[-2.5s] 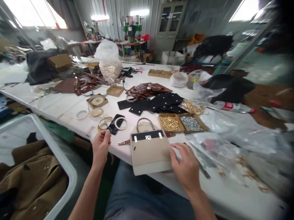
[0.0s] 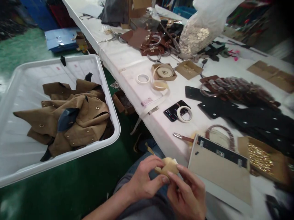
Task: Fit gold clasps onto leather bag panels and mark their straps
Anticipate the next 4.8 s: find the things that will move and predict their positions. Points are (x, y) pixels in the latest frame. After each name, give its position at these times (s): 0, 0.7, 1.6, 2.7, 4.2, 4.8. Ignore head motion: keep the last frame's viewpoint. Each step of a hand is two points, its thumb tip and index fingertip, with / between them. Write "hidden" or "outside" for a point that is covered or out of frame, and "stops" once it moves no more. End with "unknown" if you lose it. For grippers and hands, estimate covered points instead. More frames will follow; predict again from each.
wide beige masking tape roll: (168, 167) (211, 201) (214, 187) (229, 206) (197, 176) (193, 156)
left hand: (170, 181)/(167, 173) (194, 201)/(196, 202) (238, 199)/(232, 200) (264, 217)/(243, 187) (240, 166)/(230, 170) (228, 154)/(220, 156)
right hand: (173, 176)/(170, 171) (211, 212)/(215, 196) (237, 205)/(234, 199) (258, 215)/(243, 218) (254, 175)/(247, 176) (240, 162)/(236, 164)

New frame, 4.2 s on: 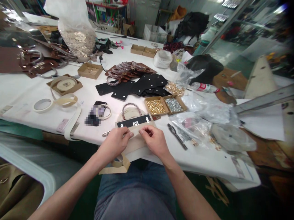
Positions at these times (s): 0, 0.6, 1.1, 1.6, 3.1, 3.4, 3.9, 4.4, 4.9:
wide beige masking tape roll: (118, 161) (119, 143) (119, 141) (118, 147) (118, 145) (102, 142) (92, 183) (116, 174) (118, 181)
left hand: (131, 132)/(129, 138) (132, 124)/(129, 129) (131, 124)/(129, 129) (133, 124)/(128, 129) (130, 122)/(128, 129) (118, 109)/(112, 120) (102, 145)/(101, 152) (117, 142)/(116, 150) (120, 142)/(117, 154)
right hand: (141, 129)/(140, 132) (140, 123)/(140, 126) (139, 122)/(139, 119) (135, 123)/(133, 123) (134, 123)/(133, 126) (135, 123)/(134, 124) (129, 136)/(129, 123) (124, 139)/(123, 132) (124, 133)/(124, 136)

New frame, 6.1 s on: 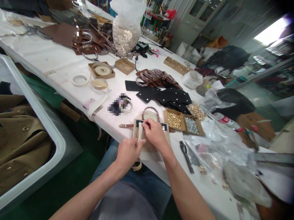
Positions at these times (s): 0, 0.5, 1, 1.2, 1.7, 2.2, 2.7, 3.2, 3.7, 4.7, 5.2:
wide beige masking tape roll: (137, 164) (138, 167) (138, 166) (138, 166) (138, 167) (140, 168) (149, 190) (145, 197) (146, 195) (162, 185) (169, 174)
left hand: (144, 140)/(137, 150) (143, 144)/(138, 148) (141, 141)/(138, 148) (140, 140)/(139, 149) (141, 141)/(140, 151) (141, 141)/(143, 146) (154, 164)/(154, 173) (154, 167)/(152, 176) (158, 166)/(154, 174) (172, 160)/(169, 164) (177, 151)/(172, 160)
right hand: (144, 124)/(144, 127) (145, 124)/(144, 127) (142, 123)/(143, 127) (142, 123)/(144, 123) (140, 126)/(137, 125) (139, 127)/(137, 129) (141, 128)/(137, 128) (147, 134)/(147, 123) (173, 140)/(181, 134) (172, 154)/(167, 144) (177, 142)/(174, 143)

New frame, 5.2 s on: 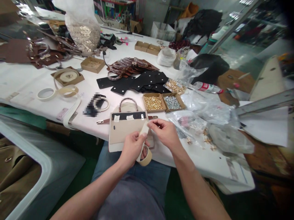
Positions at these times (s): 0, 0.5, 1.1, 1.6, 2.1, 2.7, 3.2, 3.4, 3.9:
wide beige masking tape roll: (145, 156) (150, 137) (149, 130) (151, 132) (149, 130) (156, 149) (101, 146) (104, 144) (103, 136)
left hand: (148, 132)/(147, 142) (146, 123)/(147, 130) (147, 121)/(148, 128) (150, 126)/(149, 131) (150, 126)/(148, 129) (156, 133)/(153, 141) (101, 135)/(102, 134) (102, 134)/(103, 134) (104, 129)/(105, 130)
right hand: (149, 123)/(148, 125) (144, 114)/(143, 116) (142, 115)/(143, 108) (142, 116)/(141, 117) (143, 118)/(141, 118) (143, 118)/(141, 117) (141, 118)/(141, 114) (142, 113)/(143, 113) (143, 117)/(148, 123)

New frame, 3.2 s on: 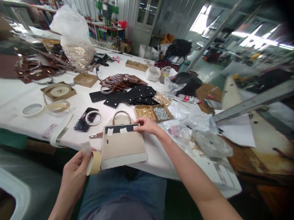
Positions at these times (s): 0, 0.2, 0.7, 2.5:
beige and brown leather bag panel with handle: (123, 145) (124, 144) (124, 144) (125, 128)
wide beige masking tape roll: (94, 163) (96, 160) (96, 151) (70, 159)
left hand: (94, 151)/(95, 149) (95, 150)/(96, 149) (97, 144)/(98, 144) (72, 157)/(74, 155)
right hand: (134, 130)/(134, 126) (135, 125)/(135, 125) (136, 129)/(141, 135) (136, 122)/(131, 124)

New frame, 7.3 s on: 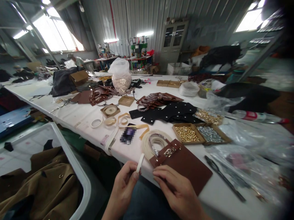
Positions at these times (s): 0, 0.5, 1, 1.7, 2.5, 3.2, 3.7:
narrow white tape roll: (140, 164) (112, 164) (108, 159) (124, 164) (143, 176) (142, 173) (141, 171)
left hand: (137, 172)/(141, 176) (109, 168)/(114, 171) (104, 163)/(110, 164) (119, 169)/(124, 171) (142, 185)/(142, 184) (144, 183)/(145, 182) (141, 175)/(144, 172)
right hand: (159, 178)/(154, 177) (132, 136)/(130, 136) (130, 130)/(128, 131) (140, 156)/(136, 152) (152, 173)/(144, 169) (151, 179)/(143, 176) (148, 175)/(143, 178)

